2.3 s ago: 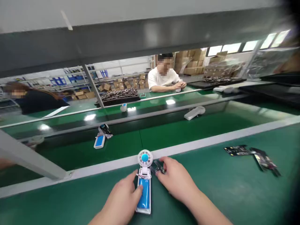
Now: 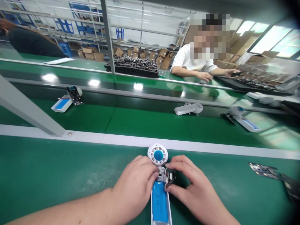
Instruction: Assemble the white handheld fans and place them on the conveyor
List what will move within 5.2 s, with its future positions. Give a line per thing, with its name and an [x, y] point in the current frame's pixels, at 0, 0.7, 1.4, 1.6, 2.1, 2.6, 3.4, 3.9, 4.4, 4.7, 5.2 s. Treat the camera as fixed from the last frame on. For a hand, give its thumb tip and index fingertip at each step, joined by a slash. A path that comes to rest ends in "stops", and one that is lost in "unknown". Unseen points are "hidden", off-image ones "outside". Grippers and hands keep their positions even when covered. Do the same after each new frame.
white handheld fan with blue battery and circuit board: [188, 109] [188, 109] [188, 109] [188, 109] [188, 109] [188, 109] [188, 109] [188, 109] [147, 82] [163, 132] [174, 180]
left hand: [156, 172]/[159, 177] [155, 178]/[158, 181] [156, 176]/[159, 180] [155, 177]/[159, 180] [156, 178]/[161, 182] [158, 183]/[160, 187] [152, 172]/[145, 172] [131, 94]/[121, 91] [134, 91]/[129, 92] [153, 126]/[150, 130] [149, 166]/[147, 152]
right hand: [169, 180]/[166, 168] [163, 186]/[163, 171] [162, 184]/[165, 171] [162, 182]/[166, 170] [164, 183]/[166, 172] [165, 183]/[164, 174] [161, 175]/[154, 164] unknown

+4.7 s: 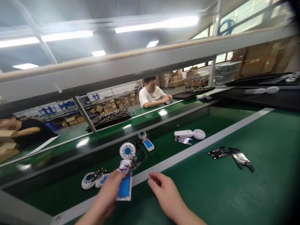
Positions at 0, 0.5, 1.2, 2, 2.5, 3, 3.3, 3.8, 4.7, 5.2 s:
white handheld fan with blue battery and circuit board: [125, 172] [144, 207] [146, 202] [143, 206] [144, 204] [142, 200] [143, 200] [91, 170] stops
white handheld fan with blue battery and circuit board: [146, 141] [146, 141] [146, 141] [146, 141] [146, 141] [146, 141] [146, 141] [92, 159] outside [132, 224]
left hand: [126, 168]/[128, 172] [132, 208]/[130, 195] [133, 197]/[136, 186] [139, 206]/[145, 194] [139, 209]/[146, 195] [138, 210]/[145, 194] [138, 212]/[146, 194] [107, 160]/[104, 158] outside/[133, 217] [122, 218]/[120, 223]
right hand: [150, 179]/[147, 175] [146, 197]/[139, 186] [148, 191]/[142, 192] [150, 202]/[150, 208] [150, 204]/[150, 211] [149, 200]/[147, 210] [150, 202]/[147, 212] [147, 195]/[143, 190] [143, 209]/[134, 212] [140, 217]/[135, 221]

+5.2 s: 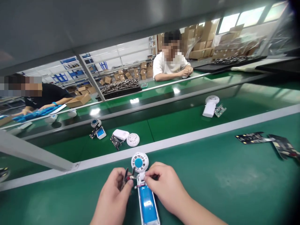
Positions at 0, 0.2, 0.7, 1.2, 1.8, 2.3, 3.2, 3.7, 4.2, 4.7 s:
white handheld fan with blue battery and circuit board: [144, 189] [148, 190] [154, 181] [150, 182] [145, 180] [167, 84] stops
white handheld fan with blue battery and circuit board: [126, 137] [126, 137] [126, 137] [126, 137] [126, 137] [126, 137] [132, 185] [138, 177] [146, 183] [149, 183]
left hand: [131, 176]/[129, 178] [143, 178]/[141, 178] [146, 178]/[140, 170] [142, 181]/[146, 179] [149, 196]/[142, 168] [108, 119]/[104, 118] [139, 147]/[138, 150] [129, 176]/[126, 158] [140, 183]/[145, 174] [138, 188]/[147, 177]
right hand: [148, 178]/[143, 181] [150, 180]/[147, 186] [149, 180]/[150, 189] [151, 182]/[152, 189] [152, 176]/[148, 184] [156, 163]/[155, 161] [150, 177]/[146, 176] [147, 173]/[142, 175] [148, 178]/[149, 187] [149, 179]/[153, 189]

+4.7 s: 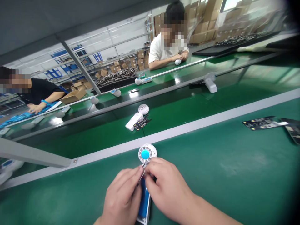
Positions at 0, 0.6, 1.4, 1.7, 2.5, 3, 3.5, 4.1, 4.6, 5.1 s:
white handheld fan with blue battery and circuit board: [145, 184] [128, 169] [32, 153] [32, 153] [32, 153] [32, 153] [32, 153] hidden hidden hidden
white handheld fan with blue battery and circuit board: [137, 117] [137, 117] [114, 127] [133, 173] [146, 180] [148, 182] [150, 182] [145, 173] [94, 118] [94, 118]
white handheld fan with blue battery and circuit board: [210, 83] [210, 83] [210, 83] [210, 83] [210, 83] [210, 83] [210, 83] [210, 83] [145, 102] [153, 165]
left hand: [137, 182]/[146, 172] [114, 154]/[114, 148] [121, 120]/[122, 126] [133, 154]/[141, 162] [144, 178]/[139, 158] [141, 174]/[147, 164] [142, 180]/[151, 166] [134, 167]/[139, 155] [147, 106]/[142, 107] [141, 173]/[146, 164]
right hand: [149, 173]/[153, 183] [148, 168]/[144, 162] [154, 161]/[147, 158] [150, 160]/[147, 163] [152, 169]/[147, 173] [151, 173]/[151, 180] [152, 172]/[156, 182] [152, 170]/[149, 173] [158, 158]/[152, 152] [160, 155]/[154, 154]

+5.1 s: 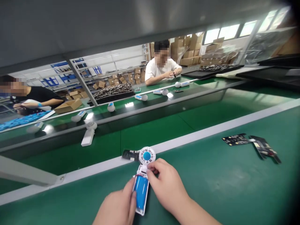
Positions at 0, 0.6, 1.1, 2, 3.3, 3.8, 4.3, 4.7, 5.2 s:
white handheld fan with blue battery and circuit board: [143, 180] [140, 183] [140, 189] [144, 190] hidden [101, 131] [101, 131] [101, 131] hidden
white handheld fan with blue battery and circuit board: hidden hidden [203, 103] [203, 103] [203, 103] [189, 103] [153, 100] [142, 188] [134, 186]
left hand: [132, 190]/[137, 180] [127, 165]/[129, 159] [135, 186]/[138, 174] [135, 192]/[141, 178] unknown
right hand: [152, 170]/[146, 169] [149, 177]/[144, 182] [145, 181]/[143, 187] [146, 183]/[146, 191] unknown

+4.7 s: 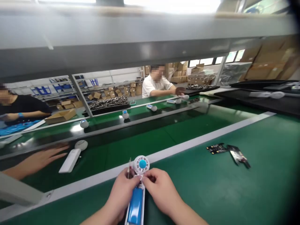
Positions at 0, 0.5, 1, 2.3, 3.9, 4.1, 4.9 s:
white handheld fan with blue battery and circuit board: [138, 191] [130, 193] [132, 190] [143, 186] [80, 149] stops
white handheld fan with blue battery and circuit board: [202, 106] [202, 106] [202, 106] [202, 106] [182, 116] [177, 123] [144, 183]
left hand: [139, 173]/[139, 172] [130, 188]/[134, 186] [132, 186]/[139, 180] [132, 195]/[141, 182] [178, 122]/[174, 120] [169, 128]/[165, 126] [134, 166]/[132, 160]
right hand: [145, 176]/[141, 179] [145, 184]/[140, 190] [143, 188]/[140, 193] [145, 186]/[144, 196] unknown

